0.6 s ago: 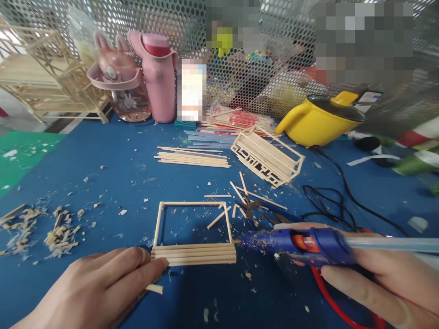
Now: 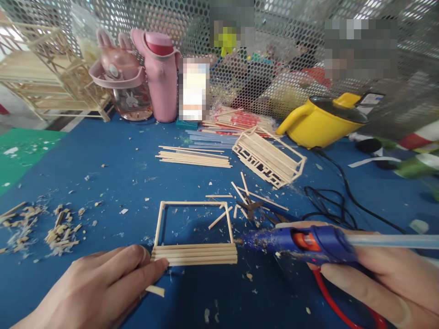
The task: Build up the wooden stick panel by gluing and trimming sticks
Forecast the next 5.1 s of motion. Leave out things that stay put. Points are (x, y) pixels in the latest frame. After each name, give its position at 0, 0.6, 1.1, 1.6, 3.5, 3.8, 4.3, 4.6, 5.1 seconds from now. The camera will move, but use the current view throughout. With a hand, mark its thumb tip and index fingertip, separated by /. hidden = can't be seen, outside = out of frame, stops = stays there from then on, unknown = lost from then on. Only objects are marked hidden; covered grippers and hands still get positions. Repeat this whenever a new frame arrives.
blue hot glue gun: hidden hidden (222, 216) (198, 219) (300, 149) (284, 149) (291, 153) stops
single wooden stick: (150, 288) (150, 288) (112, 292) (110, 287) hidden hidden (212, 240) (210, 242) (207, 242)
left hand: (144, 283)/(165, 264) (143, 284)/(164, 265) (138, 287)/(160, 264) (136, 273)/(157, 260) (133, 281)/(161, 240) (184, 239)/(216, 229) (208, 243)/(227, 245) (211, 246)/(231, 253) (205, 245)/(224, 251)

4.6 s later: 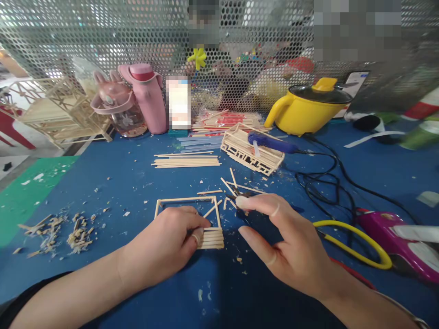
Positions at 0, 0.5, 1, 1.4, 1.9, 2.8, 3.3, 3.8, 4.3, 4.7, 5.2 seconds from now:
wooden stick frame panel: (193, 225) (193, 225) (193, 225) (193, 225) (181, 230) (181, 228) (186, 221) stops
single wooden stick: (195, 228) (194, 230) (184, 231) (167, 232) (173, 231) (175, 230) hidden hidden hidden hidden hidden
left hand: (196, 232)/(215, 236) (191, 231)/(209, 236) (132, 187)/(143, 175) (152, 254)/(143, 187) (157, 252)/(143, 191) (160, 248)/(147, 193) (204, 254)/(213, 225) (209, 248)/(213, 224) (208, 246)/(214, 223) (208, 242)/(205, 240) (207, 243)/(209, 238)
right hand: (245, 225)/(240, 204) (241, 221)/(234, 204) (237, 226)/(227, 209) (176, 237)/(160, 223) (173, 228)/(159, 242) (178, 219)/(160, 227) (235, 197)/(226, 194) (232, 214)/(219, 217) (228, 214)/(215, 213) (226, 213)/(215, 210) (220, 218)/(223, 228)

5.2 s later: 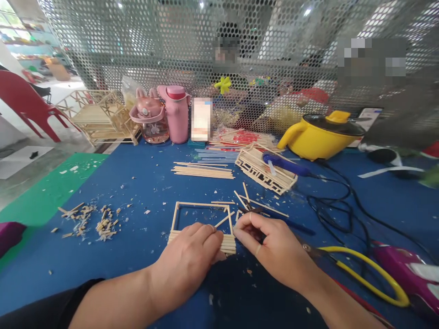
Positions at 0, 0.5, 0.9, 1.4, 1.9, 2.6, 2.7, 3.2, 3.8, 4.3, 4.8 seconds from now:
wooden stick frame panel: (203, 227) (206, 233) (197, 229) (192, 225) (188, 233) (208, 230) (213, 247) (249, 288) (216, 240) (215, 253) (222, 256)
left hand: (222, 249)/(223, 245) (192, 230)/(199, 208) (173, 215)/(174, 207) (178, 222)/(174, 206) (170, 225)/(178, 205) (224, 265)/(222, 226) (225, 292)/(227, 234) (221, 280)/(239, 245) (197, 209)/(205, 209) (220, 245)/(214, 237) (231, 270)/(223, 256)
right hand: (236, 227)/(237, 237) (241, 216)/(241, 224) (224, 234)/(214, 224) (200, 247)/(189, 229) (212, 239)/(195, 220) (268, 211)/(251, 210) (271, 220)/(246, 219) (242, 308)/(226, 302) (264, 269)/(260, 265) (229, 234)/(227, 242) (236, 231)/(221, 234)

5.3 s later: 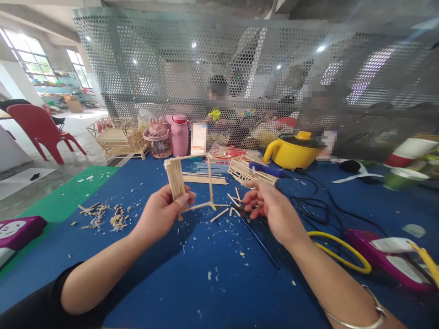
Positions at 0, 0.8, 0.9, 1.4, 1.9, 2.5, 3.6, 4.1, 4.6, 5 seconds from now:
wooden stick frame panel: (187, 185) (216, 237) (215, 238) (208, 236) (204, 235) (207, 225) (203, 220) (199, 220) stops
blue-handled pliers: (244, 215) (252, 213) (253, 213) (259, 212) (248, 202) stops
left hand: (191, 194)/(191, 192) (211, 256)/(214, 238) (210, 259)/(215, 239) (213, 264)/(207, 229) (181, 213)/(179, 210) (195, 214)/(195, 195) (214, 236)/(222, 219) (177, 210)/(175, 229) (180, 214)/(176, 234) (180, 215)/(177, 232)
right hand: (255, 185)/(238, 189) (234, 214)/(224, 208) (229, 216)/(220, 213) (239, 205)/(226, 201) (234, 225)/(241, 231) (242, 200)/(261, 217) (225, 229)/(231, 240) (224, 225)/(231, 241) (223, 233)/(230, 244) (222, 226)/(229, 242)

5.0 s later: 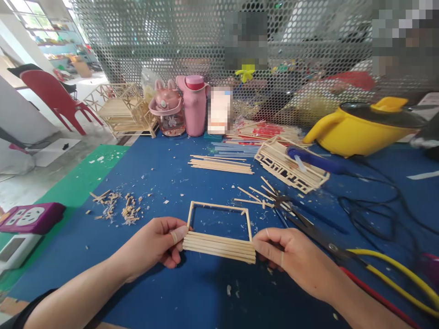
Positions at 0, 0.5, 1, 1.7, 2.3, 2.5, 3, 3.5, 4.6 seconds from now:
wooden stick frame panel: (219, 236) (220, 235) (222, 237) (222, 237) (220, 238) (226, 232) (209, 227) (221, 227) (227, 241)
scissors with red and yellow handles: (342, 255) (342, 255) (342, 255) (342, 255) (344, 258) (341, 257) (347, 273) (362, 292) (289, 256)
left hand: (195, 224)/(192, 236) (195, 227)/(186, 251) (194, 228)/(186, 248) (196, 229)/(189, 245) (188, 238)/(192, 224) (231, 265)/(241, 240) (229, 246)/(231, 226) (246, 253)/(244, 244) (267, 264)/(280, 265)
right hand: (249, 240)/(255, 257) (254, 237)/(257, 258) (256, 237)/(260, 262) (258, 238)/(263, 261) (350, 266)/(347, 256) (376, 293)/(358, 257) (381, 305)/(351, 258) (342, 307)/(337, 269) (288, 282)/(285, 229)

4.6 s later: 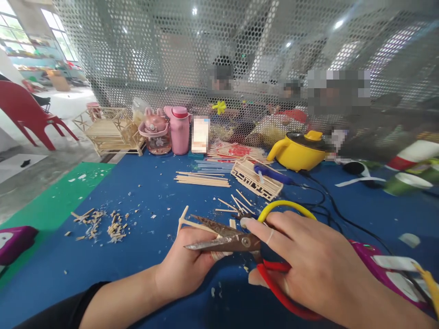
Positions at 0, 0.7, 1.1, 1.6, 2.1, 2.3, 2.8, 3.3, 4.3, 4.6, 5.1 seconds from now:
wooden stick frame panel: (207, 234) (210, 241) (211, 244) (213, 242) (191, 251) (208, 233) (210, 233) (208, 232) stops
scissors with red and yellow handles: (251, 243) (254, 248) (256, 251) (274, 225) (330, 298) (305, 256) (330, 260) (318, 267) (295, 247) stops
blue-handled pliers: (244, 215) (244, 215) (244, 215) (244, 215) (244, 215) (244, 215) (244, 215) (247, 207) stops
left hand: (235, 249)/(245, 250) (247, 260)/(244, 281) (241, 263)/(257, 269) (238, 252)/(235, 261) (221, 262)/(212, 280) (233, 255)/(226, 266) (198, 244)/(204, 222) (197, 249)/(210, 239) (200, 248)/(213, 238) (197, 251)/(209, 230) (188, 230)/(182, 244)
right hand: (252, 263)/(248, 224) (254, 274)/(248, 228) (256, 279)/(249, 233) (262, 250)/(262, 214) (333, 319)/(324, 290) (314, 270)/(304, 252) (255, 242)/(238, 223) (257, 227)/(253, 211) (234, 238)/(225, 229) (237, 242)/(230, 226) (228, 247)/(219, 232)

